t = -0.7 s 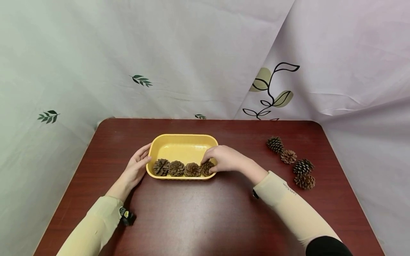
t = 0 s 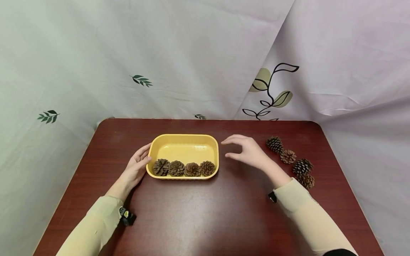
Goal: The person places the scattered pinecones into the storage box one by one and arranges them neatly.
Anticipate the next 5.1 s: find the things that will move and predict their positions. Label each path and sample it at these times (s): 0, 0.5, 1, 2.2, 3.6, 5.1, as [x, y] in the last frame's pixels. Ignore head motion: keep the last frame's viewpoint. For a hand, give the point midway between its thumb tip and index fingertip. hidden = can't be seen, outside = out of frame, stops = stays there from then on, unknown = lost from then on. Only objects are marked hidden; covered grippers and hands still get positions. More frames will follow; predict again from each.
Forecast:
dark brown pinecone: [275, 145] [275, 145] [275, 145] [276, 145] [264, 140] [198, 148]
right hand: [221, 150] [256, 143] [275, 142] [278, 144] [264, 139] [194, 147]

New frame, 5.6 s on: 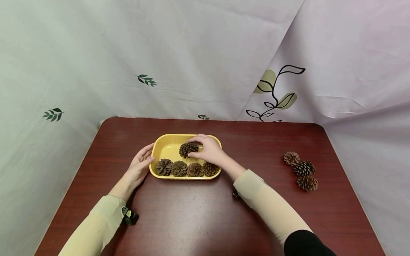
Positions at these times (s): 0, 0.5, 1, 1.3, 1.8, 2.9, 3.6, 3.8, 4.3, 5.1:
dark brown pinecone: [189, 149] [180, 151] [174, 150] [173, 150] [170, 151] stops
right hand: [183, 149] [173, 150] [166, 150] [165, 149] [161, 150] [163, 148] [189, 144] [199, 142] [227, 140] [266, 146]

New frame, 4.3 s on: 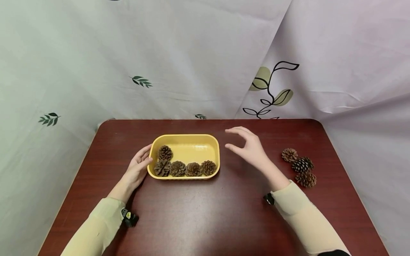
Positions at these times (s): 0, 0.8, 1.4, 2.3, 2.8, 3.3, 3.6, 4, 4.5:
small reddish-brown pinecone: [290, 155] [290, 155] [290, 155] [290, 155] [289, 155] [289, 151] [284, 148] [270, 143] [249, 142]
right hand: [223, 138] [263, 144] [283, 149] [290, 155] [290, 155] [289, 150] [283, 147] [270, 142] [247, 141]

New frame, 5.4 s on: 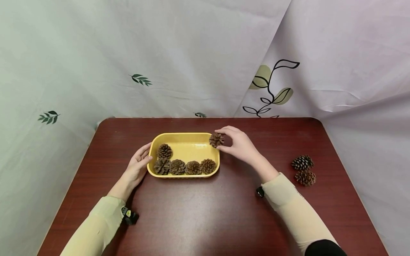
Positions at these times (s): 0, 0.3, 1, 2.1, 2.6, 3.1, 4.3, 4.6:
small reddish-brown pinecone: [217, 140] [209, 142] [194, 145] [181, 152] stops
right hand: [213, 140] [206, 142] [189, 145] [174, 152] [173, 153] [175, 152] [204, 149] [216, 154]

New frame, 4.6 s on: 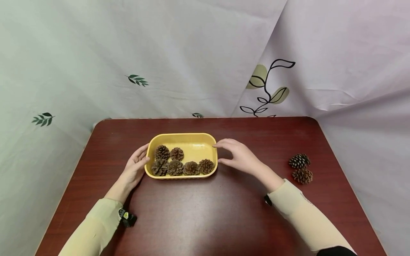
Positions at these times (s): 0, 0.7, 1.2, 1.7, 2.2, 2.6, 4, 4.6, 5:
right hand: [214, 154] [239, 158] [259, 161] [278, 167] [291, 170] [300, 173] [302, 178] [298, 178] [295, 174]

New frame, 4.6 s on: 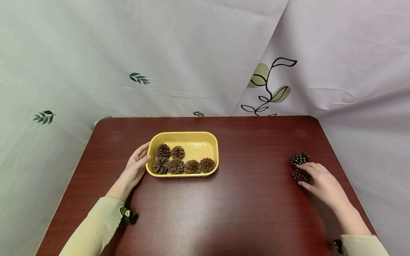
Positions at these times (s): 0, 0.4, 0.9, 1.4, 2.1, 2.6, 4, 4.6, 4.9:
round brown pinecone: [302, 175] [298, 171] [284, 161] [264, 156] [237, 150] [213, 147] [194, 149] stops
right hand: [299, 177] [296, 173] [281, 161] [260, 154] [232, 150] [208, 146] [185, 150] [184, 151] [182, 152]

